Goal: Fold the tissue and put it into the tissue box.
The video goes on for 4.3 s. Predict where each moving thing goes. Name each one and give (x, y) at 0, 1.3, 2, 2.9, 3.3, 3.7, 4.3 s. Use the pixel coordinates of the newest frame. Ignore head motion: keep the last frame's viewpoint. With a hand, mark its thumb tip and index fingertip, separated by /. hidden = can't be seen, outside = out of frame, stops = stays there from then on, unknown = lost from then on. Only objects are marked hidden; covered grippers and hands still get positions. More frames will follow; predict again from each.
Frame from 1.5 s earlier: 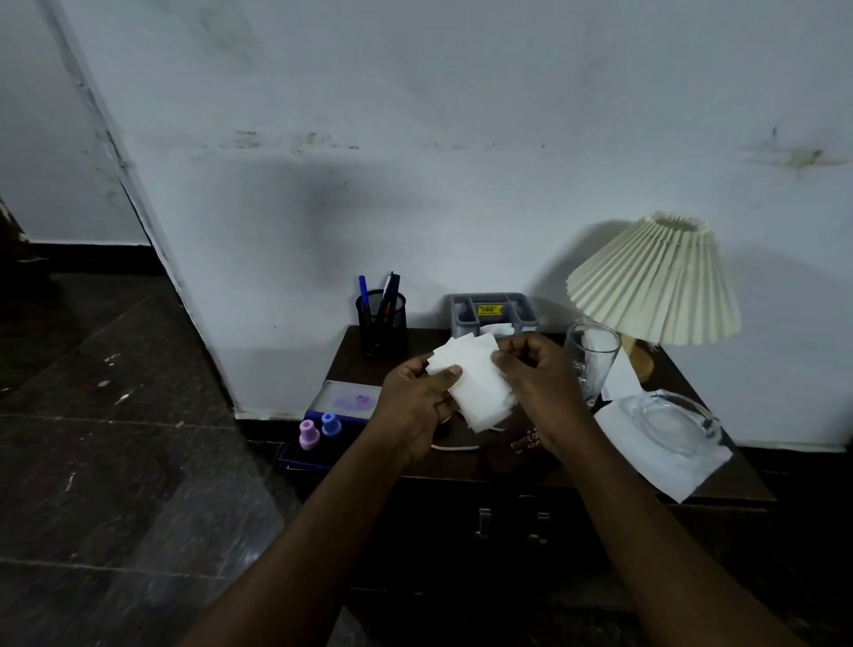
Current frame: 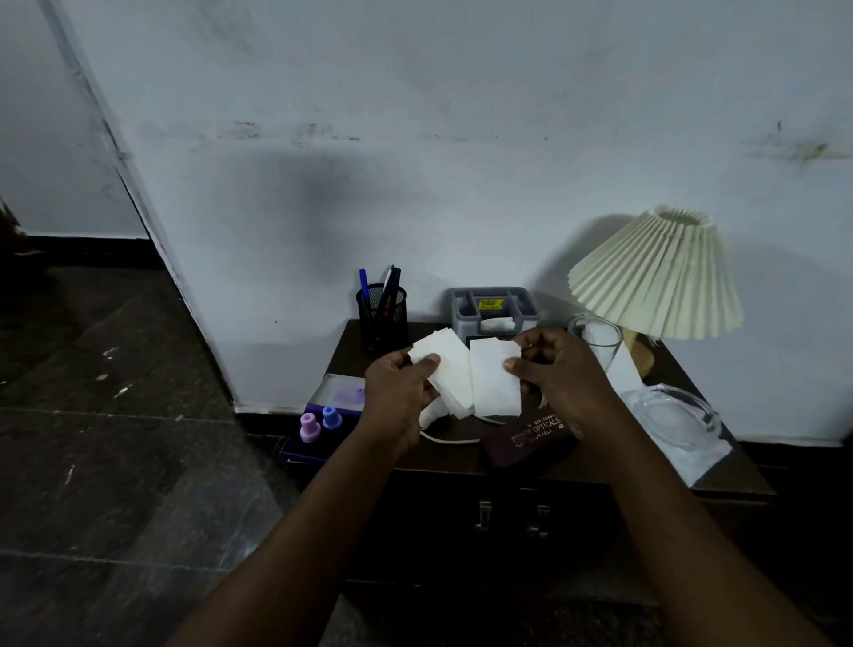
stack of small folded white tissues: (469, 375) (483, 388) (472, 371) (535, 310) (597, 300) (597, 313) (601, 317)
white light bulb: (433, 412) (433, 412) (433, 412) (433, 412) (455, 410) (413, 352) (407, 356)
maroon glasses case: (528, 439) (528, 439) (528, 439) (528, 439) (528, 439) (528, 439) (548, 430)
left hand: (436, 362)/(431, 350) (471, 365)/(474, 349) (462, 361)/(469, 357) (442, 323)/(436, 310) (459, 423)/(459, 395) (420, 369)/(411, 338) (561, 441)/(546, 409)
right hand: (504, 363)/(512, 347) (486, 365)/(492, 346) (485, 343)/(488, 346) (556, 326)/(558, 325) (628, 315)/(628, 313) (628, 326)/(627, 322) (630, 328)/(629, 324)

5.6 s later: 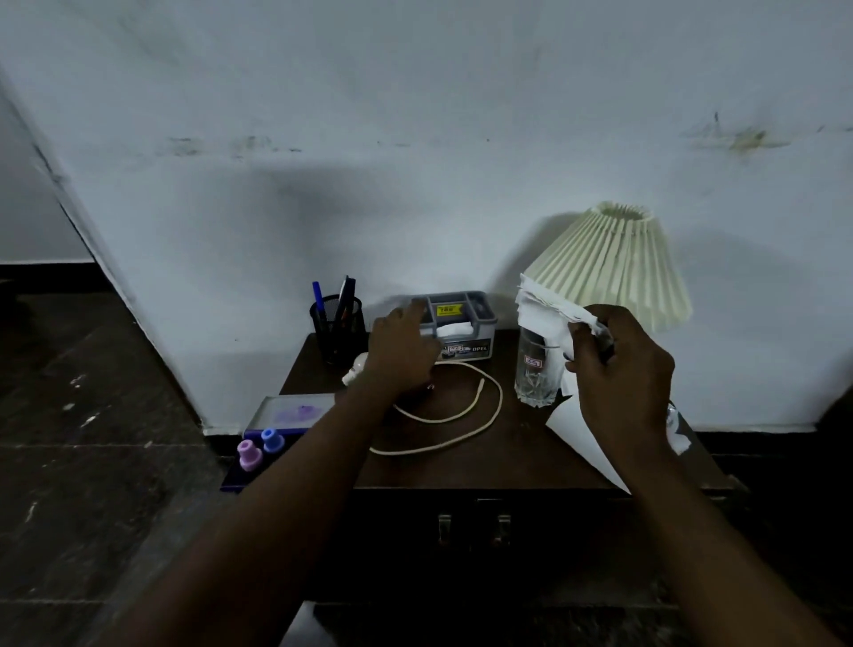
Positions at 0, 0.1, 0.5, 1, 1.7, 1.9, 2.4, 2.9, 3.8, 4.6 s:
stack of small folded white tissues: (552, 312) (556, 311) (589, 295) (555, 310) (472, 396) (475, 395) (460, 412) (465, 407) stops
grey plastic tissue box: (454, 327) (453, 326) (442, 325) (484, 454) (470, 440) (469, 436) (462, 440) (467, 439) (470, 437) (459, 462)
clear glass ashtray: (633, 414) (633, 414) (633, 414) (633, 414) (633, 414) (633, 414) (633, 414) (633, 414) (626, 418) (665, 394)
large white tissue: (582, 434) (582, 434) (582, 434) (582, 434) (582, 434) (582, 434) (582, 434) (582, 434) (582, 434) (613, 449)
left hand: (440, 341)/(426, 312) (443, 343)/(434, 322) (407, 342)/(395, 336) (457, 473)/(445, 470) (467, 460)/(430, 381) (458, 451)/(432, 389) (448, 443)/(430, 403) (439, 450)/(458, 426) (469, 442)/(452, 403) (607, 511)/(606, 488)
right hand: (580, 325)/(579, 315) (585, 324)/(584, 316) (624, 310)/(620, 300) (593, 326)/(588, 316) (491, 366)/(490, 373) (489, 363)/(471, 362) (470, 391)/(455, 397) (466, 403)/(459, 396) (623, 439)/(632, 442) (669, 414)/(654, 401)

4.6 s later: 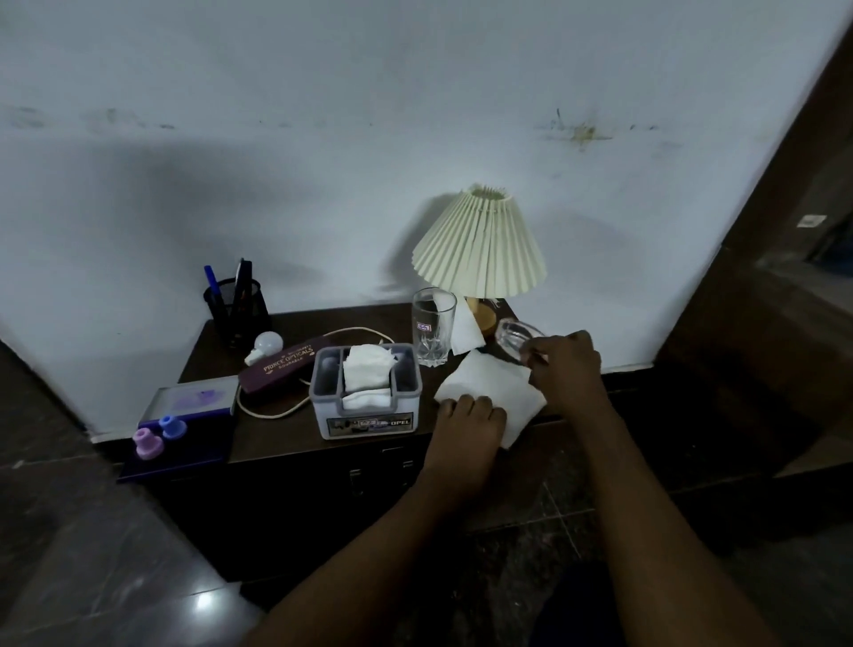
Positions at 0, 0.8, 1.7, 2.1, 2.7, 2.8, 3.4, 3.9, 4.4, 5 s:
clear glass ashtray: (520, 340) (497, 370) stops
large white tissue: (490, 391) (333, 347) (313, 352) (338, 365) (370, 405) (370, 408) (323, 347) (366, 378) (359, 402) (336, 407)
white tissue: (464, 327) (464, 327) (354, 317) (347, 366) (345, 334) (350, 348) (375, 357) (488, 322) (388, 344) (378, 373)
left hand: (487, 441)/(487, 424) (304, 342)/(301, 330) (294, 329)/(312, 315) (279, 313)/(294, 299) (284, 328)/(295, 310) (293, 319)/(304, 312) (290, 333)/(243, 279) (329, 388)/(348, 315) (322, 352)/(308, 336) (317, 366)/(318, 364)
right hand: (531, 358)/(521, 350) (485, 333)/(488, 319) (405, 324)/(393, 308) (378, 335)/(369, 338) (384, 324)/(378, 319) (385, 325)/(376, 324) (396, 323)/(398, 330) (505, 287)/(494, 287) (397, 317)/(390, 312) (387, 326)/(381, 320)

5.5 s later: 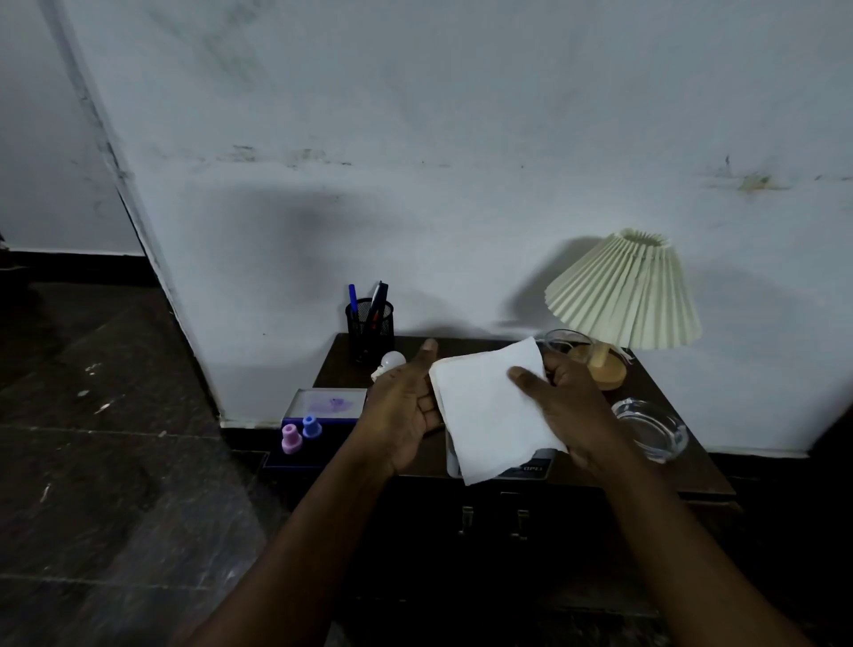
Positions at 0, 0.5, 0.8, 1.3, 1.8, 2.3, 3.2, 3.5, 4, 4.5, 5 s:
large white tissue: (493, 410) (496, 399) (492, 397) (495, 387) (481, 380) (482, 380) (496, 385) (500, 380) (499, 371) (506, 370) (499, 367)
white tissue: (496, 407) (496, 399) (492, 397) (495, 387) (481, 380) (482, 380) hidden hidden hidden hidden hidden
white tissue: hidden hidden hidden hidden hidden (615, 384) (500, 383) (500, 380) (499, 371) (506, 370) (499, 367)
left hand: (438, 348)/(453, 364) (449, 363)/(454, 358) (454, 351)/(458, 350) (447, 346)/(454, 351) (436, 341)/(441, 346) (438, 338)/(442, 343) (438, 323)/(467, 347) (460, 352)/(465, 339) (458, 341)/(423, 293) (480, 356)/(480, 351) (459, 350)/(466, 351)
right hand: (511, 370)/(506, 366) (525, 341)/(534, 340) (522, 346)/(523, 357) (638, 377)/(644, 369) (616, 358)/(613, 355) (634, 390)/(648, 421) (536, 372)/(525, 396) (555, 354)/(556, 373) (542, 349)/(520, 341) (526, 352)/(516, 352) (520, 365)/(513, 358)

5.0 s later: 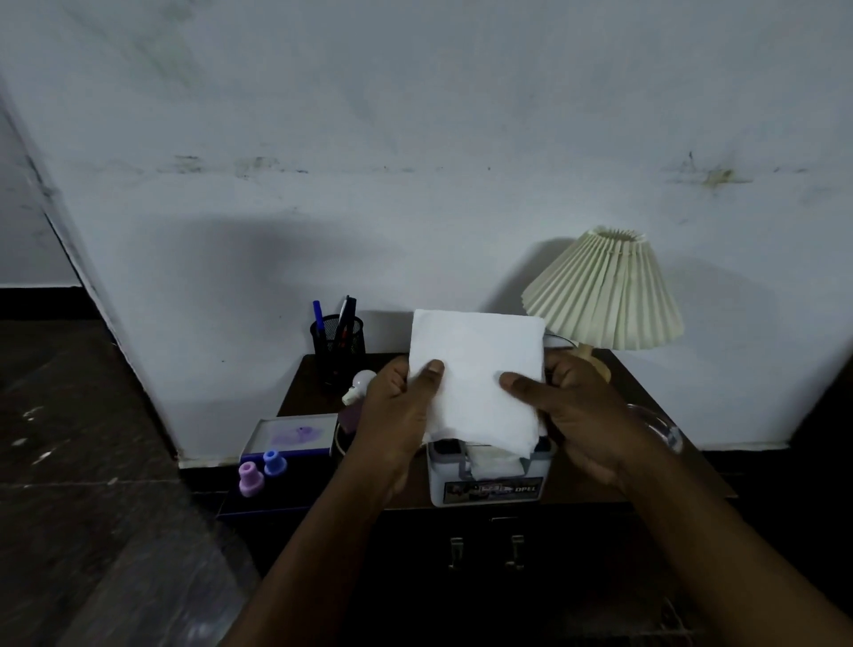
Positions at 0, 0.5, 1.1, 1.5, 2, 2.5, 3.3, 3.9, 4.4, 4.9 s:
stack of small folded white tissues: hidden hidden (493, 423) (493, 423) (493, 423) (493, 423) (497, 448) stops
large white tissue: (480, 379) (496, 406) (500, 396) (487, 339) (485, 305) (495, 319) (466, 361) (481, 364) (478, 375) (481, 382)
left hand: (435, 362)/(443, 363) (434, 396)/(453, 391) (458, 406)/(467, 378) (457, 370)/(453, 343) (469, 352)/(459, 310) (492, 361)/(468, 341) (485, 400)/(471, 432) (466, 403)/(456, 353) (461, 403)/(457, 362) (456, 394)/(460, 364)
right hand: (502, 375)/(495, 368) (546, 396)/(529, 382) (523, 375)/(533, 331) (508, 346)/(493, 344) (508, 303)/(502, 294) (513, 345)/(510, 343) (487, 383)/(487, 386) (493, 403)/(490, 397) (486, 401)/(479, 374) (488, 385)/(485, 368)

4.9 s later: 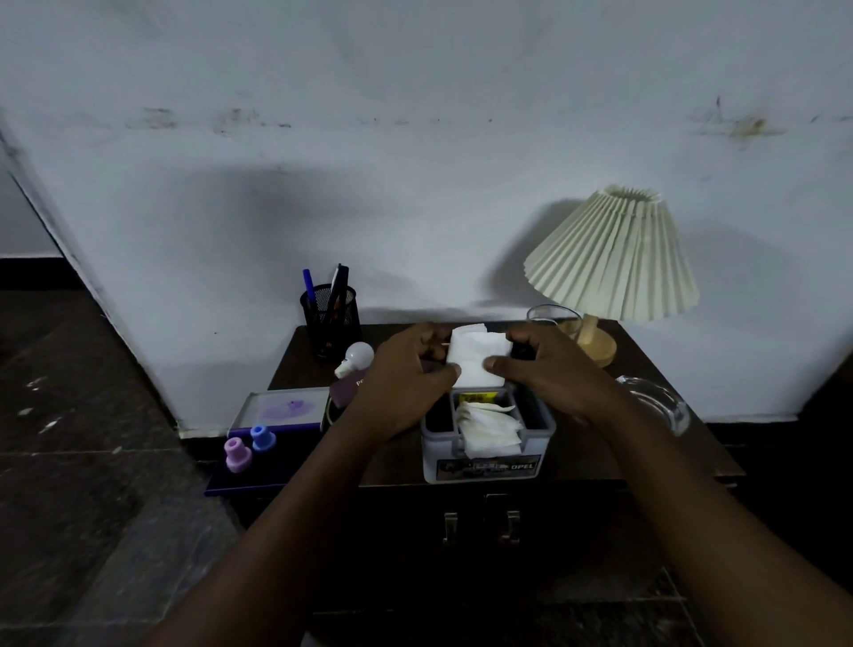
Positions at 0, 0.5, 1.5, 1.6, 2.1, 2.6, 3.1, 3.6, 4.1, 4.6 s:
stack of small folded white tissues: (488, 424) (488, 424) (489, 420) (489, 410) (478, 393) (478, 390) (479, 391) (481, 391) (475, 333) (429, 255)
grey plastic tissue box: (486, 432) (486, 432) (486, 432) (486, 432) (486, 432) (486, 432) (486, 432) (486, 429) (475, 373) (426, 281)
large white tissue: (477, 356) (475, 358) (472, 350) (472, 350) (472, 350) (472, 350) (472, 350) (472, 350) (460, 290) (421, 220)
left hand: (451, 369)/(455, 337) (451, 377)/(446, 342) (480, 436)/(471, 395) (477, 410)/(467, 395) (469, 373)/(456, 372) (464, 373)/(459, 340) (468, 371)/(470, 358) (459, 381)/(433, 351) (435, 374)/(445, 353) (396, 278)/(405, 271)
right hand: (485, 359)/(483, 341) (491, 372)/(483, 359) (520, 477)/(491, 394) (511, 464)/(494, 401) (483, 386)/(506, 345) (484, 373)/(476, 351) (491, 365)/(478, 354) (550, 387)/(553, 403) (514, 348)/(516, 367) (460, 267)/(468, 280)

